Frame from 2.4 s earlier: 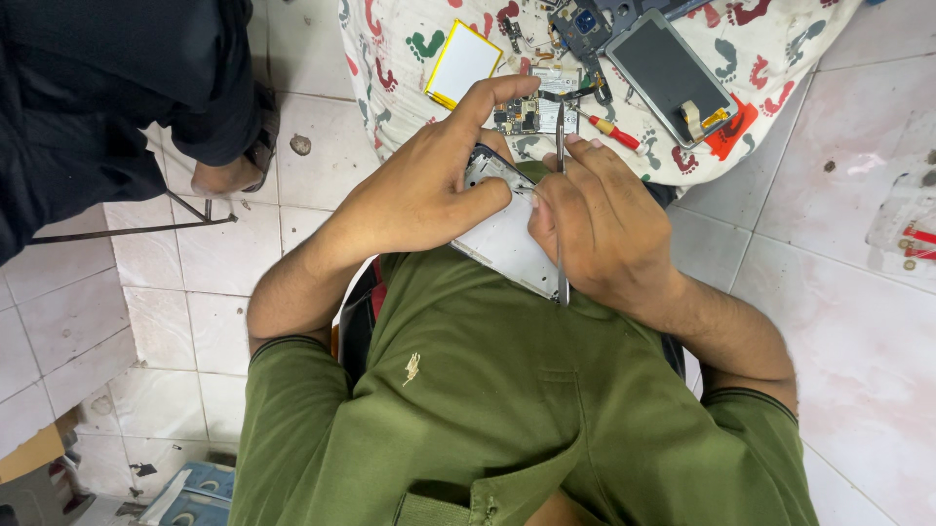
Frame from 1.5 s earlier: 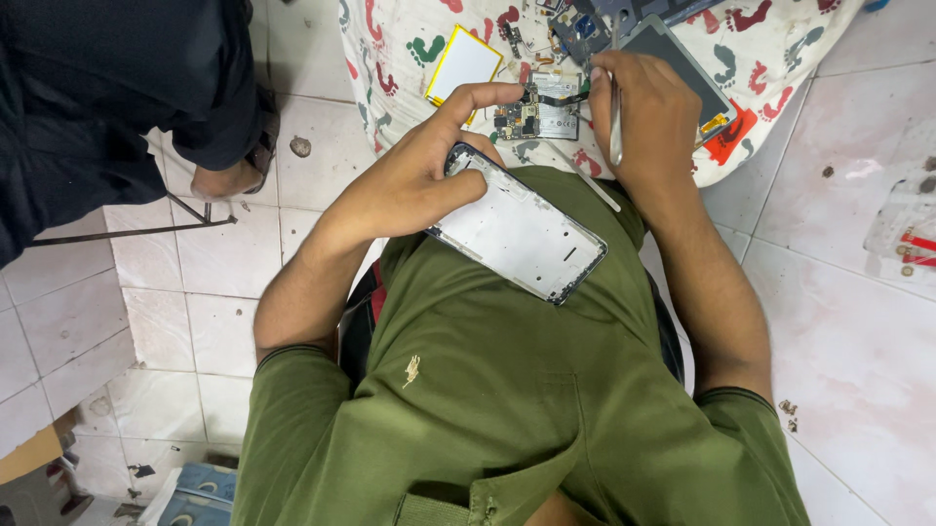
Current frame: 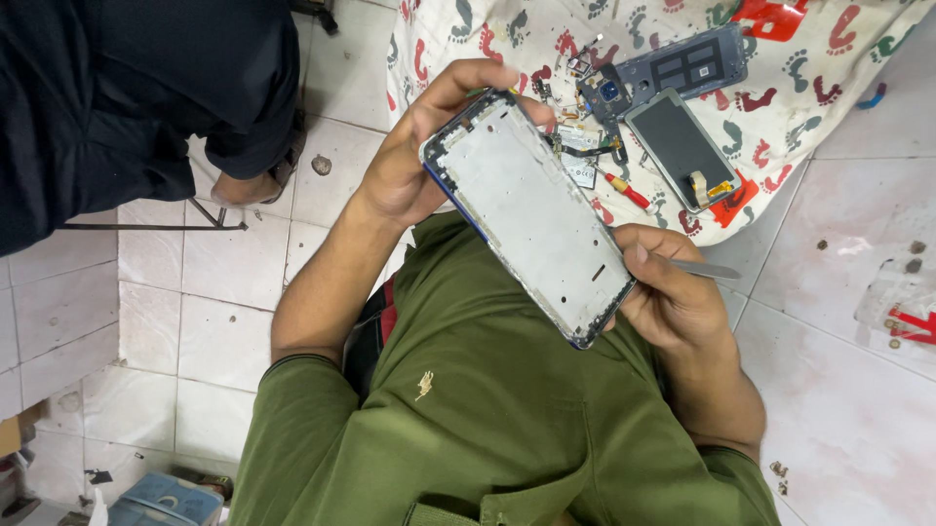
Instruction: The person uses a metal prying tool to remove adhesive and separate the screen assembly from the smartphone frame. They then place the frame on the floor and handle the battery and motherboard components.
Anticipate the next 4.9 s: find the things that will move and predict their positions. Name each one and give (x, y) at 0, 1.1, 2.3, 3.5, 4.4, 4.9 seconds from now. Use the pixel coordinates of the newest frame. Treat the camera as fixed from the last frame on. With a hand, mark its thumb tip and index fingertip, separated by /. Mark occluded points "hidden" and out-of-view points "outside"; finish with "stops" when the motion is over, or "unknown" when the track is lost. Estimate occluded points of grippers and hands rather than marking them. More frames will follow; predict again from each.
phone frame with silver plate: (526, 216) (556, 147) (531, 181) (558, 259) (558, 264) (562, 269)
metal prying tool: (684, 266) hidden (609, 309) (744, 285) (731, 267) (752, 219)
left hand: (429, 143)/(504, 88) (458, 75)/(499, 66) (513, 173)/(505, 58) (595, 211)/(612, 187) (592, 222)/(603, 196) (599, 224)/(603, 200)
right hand: (640, 247)/(602, 256) (669, 214)/(616, 203) (575, 286)/(577, 254) (656, 247)/(670, 227) (652, 247)/(660, 228) (678, 225)/(676, 215)

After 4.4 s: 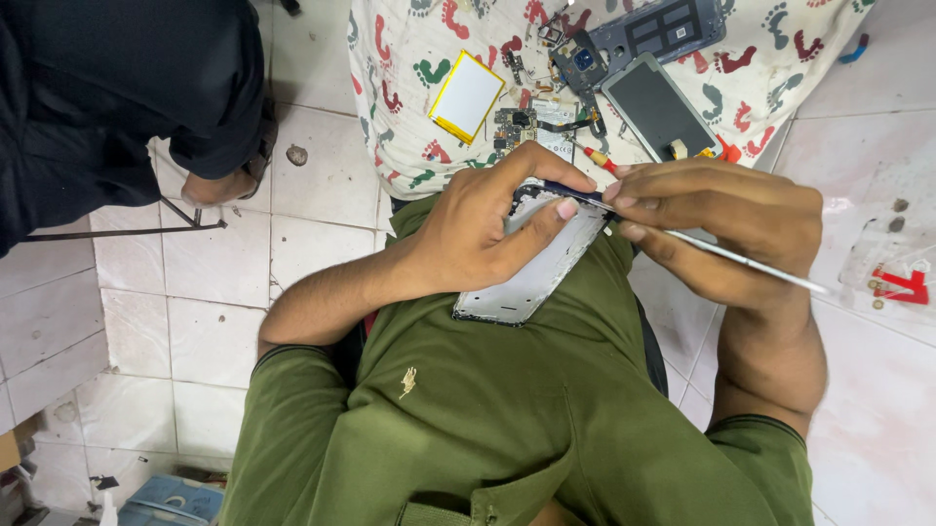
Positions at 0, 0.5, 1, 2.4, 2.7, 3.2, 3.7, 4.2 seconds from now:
phone frame with silver plate: (534, 251) (539, 256) (540, 251) (512, 227) (515, 232) (510, 167) (478, 92) (467, 75)
metal prying tool: (709, 248) (732, 194) (735, 169) hidden (832, 13) (647, 256) (664, 254) (531, 170)
left hand: (567, 206)/(578, 178) (575, 208)/(577, 182) (563, 192)/(555, 180) (514, 156)/(526, 123) (506, 194)/(503, 92) (454, 139)/(402, 34) (459, 107)/(458, 67) (445, 111)/(444, 74)
right hand: (628, 230)/(636, 211) (656, 204)/(654, 194) (708, 166)/(664, 149) unknown

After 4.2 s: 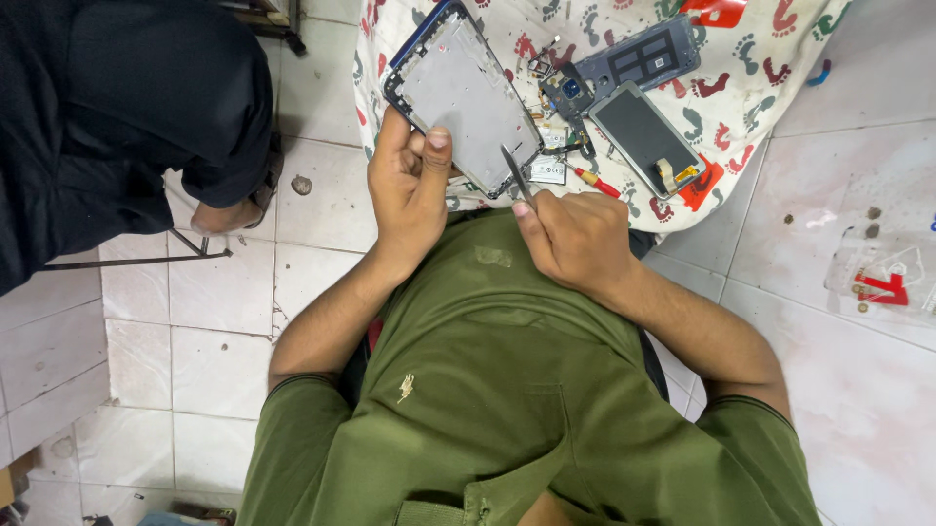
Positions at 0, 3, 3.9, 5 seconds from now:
phone frame with silver plate: (461, 99) outside hidden hidden
phone frame with blue adhesive strips: hidden hidden (536, 152) (511, 95)
blue phone back cover: hidden hidden outside (650, 2)
left hand: (442, 129)/(440, 99) (459, 56)/(455, 14) (541, 130)/(556, 97) (486, 114)/(467, 40)
right hand: (517, 202)/(544, 223) outside (607, 80)/(631, 16) outside

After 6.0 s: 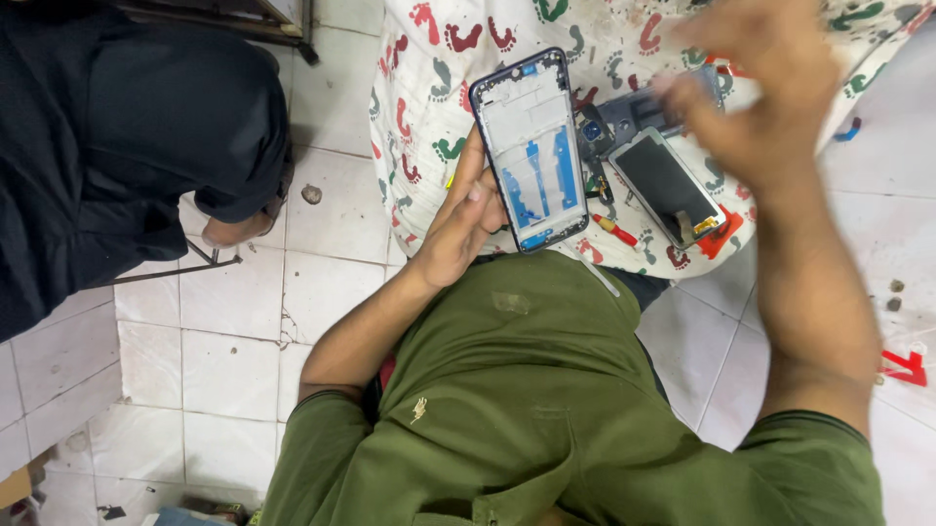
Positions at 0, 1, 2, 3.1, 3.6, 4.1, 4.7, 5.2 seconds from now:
phone frame with blue adhesive strips: (529, 150) (522, 172) (519, 170) (524, 188) (529, 205) (533, 211) (531, 222) (535, 222)
left hand: (476, 186)/(484, 117) (489, 169)/(508, 139) (488, 169)/(506, 136) (489, 190)/(511, 155) (503, 209)/(521, 173) (510, 213)/(523, 172) (517, 226)/(527, 186) (519, 225)/(532, 189)
right hand: (649, 76)/(676, 28) (636, 160)/(633, 155) (775, 19)/outside (615, 356)/(658, 359) (570, 147)/(574, 133) (574, 140)/(571, 142) (577, 155)/(581, 154) (580, 154)/(595, 150)

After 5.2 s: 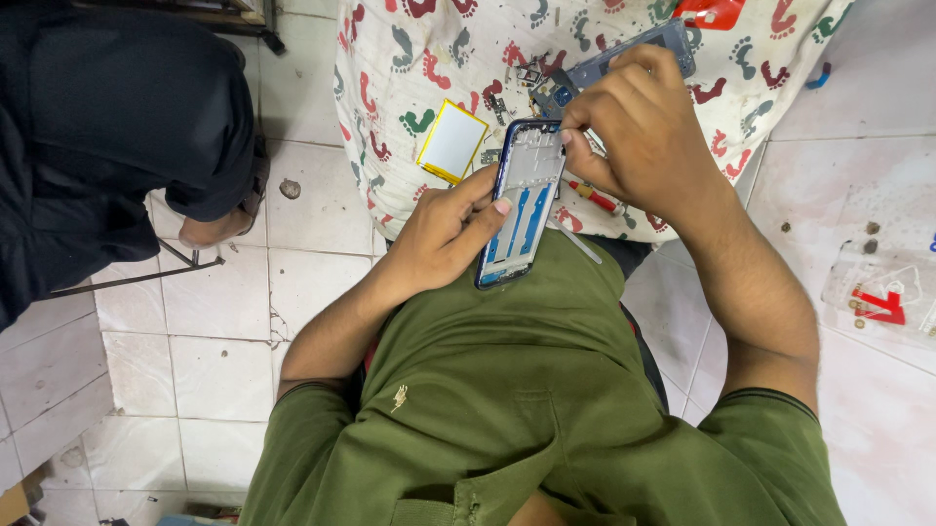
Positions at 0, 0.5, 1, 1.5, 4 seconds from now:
phone frame with blue adhesive strips: (521, 202) (446, 131) (420, 118) stops
grey inner phone cover with camera lens: (617, 66) (617, 66) (620, 67) (632, 57) (638, 61)
left hand: (504, 206)/(517, 167) (414, 132)/(434, 104) (388, 119)/(410, 93) (392, 124)/(413, 101) (397, 124)/(418, 101)
right hand: (566, 128)/(581, 122) (606, 95)/(623, 100) (559, 98)/(585, 89) (574, 106)/(586, 53) (599, 75)/(597, 35)

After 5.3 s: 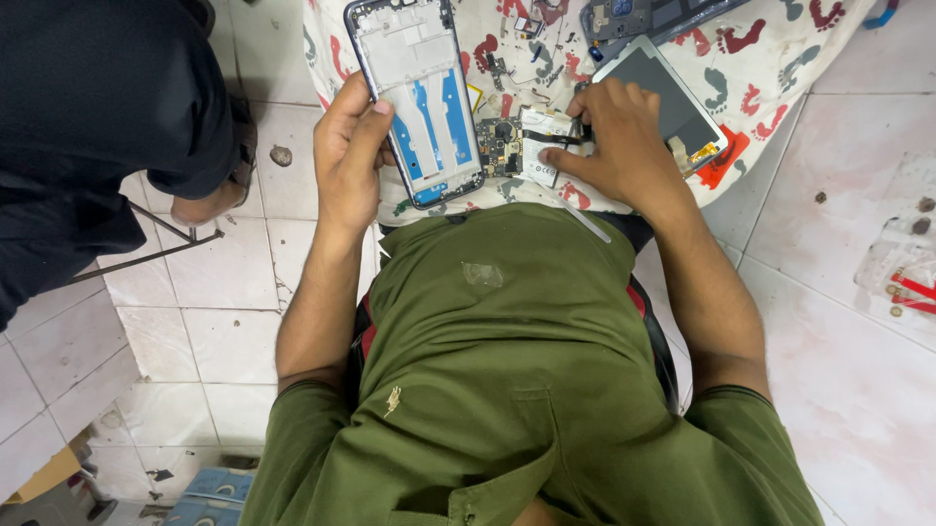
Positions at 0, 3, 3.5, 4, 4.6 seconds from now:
phone frame with blue adhesive strips: (415, 99) (468, 117) (444, 103) (443, 105) (448, 112)
grey inner phone cover with camera lens: (661, 12) (661, 12) outside outside outside
left hand: (381, 101)/(406, 75) (433, 117)/(454, 85) (410, 104)/(432, 71) (411, 107)/(433, 75) (417, 111)/(438, 76)

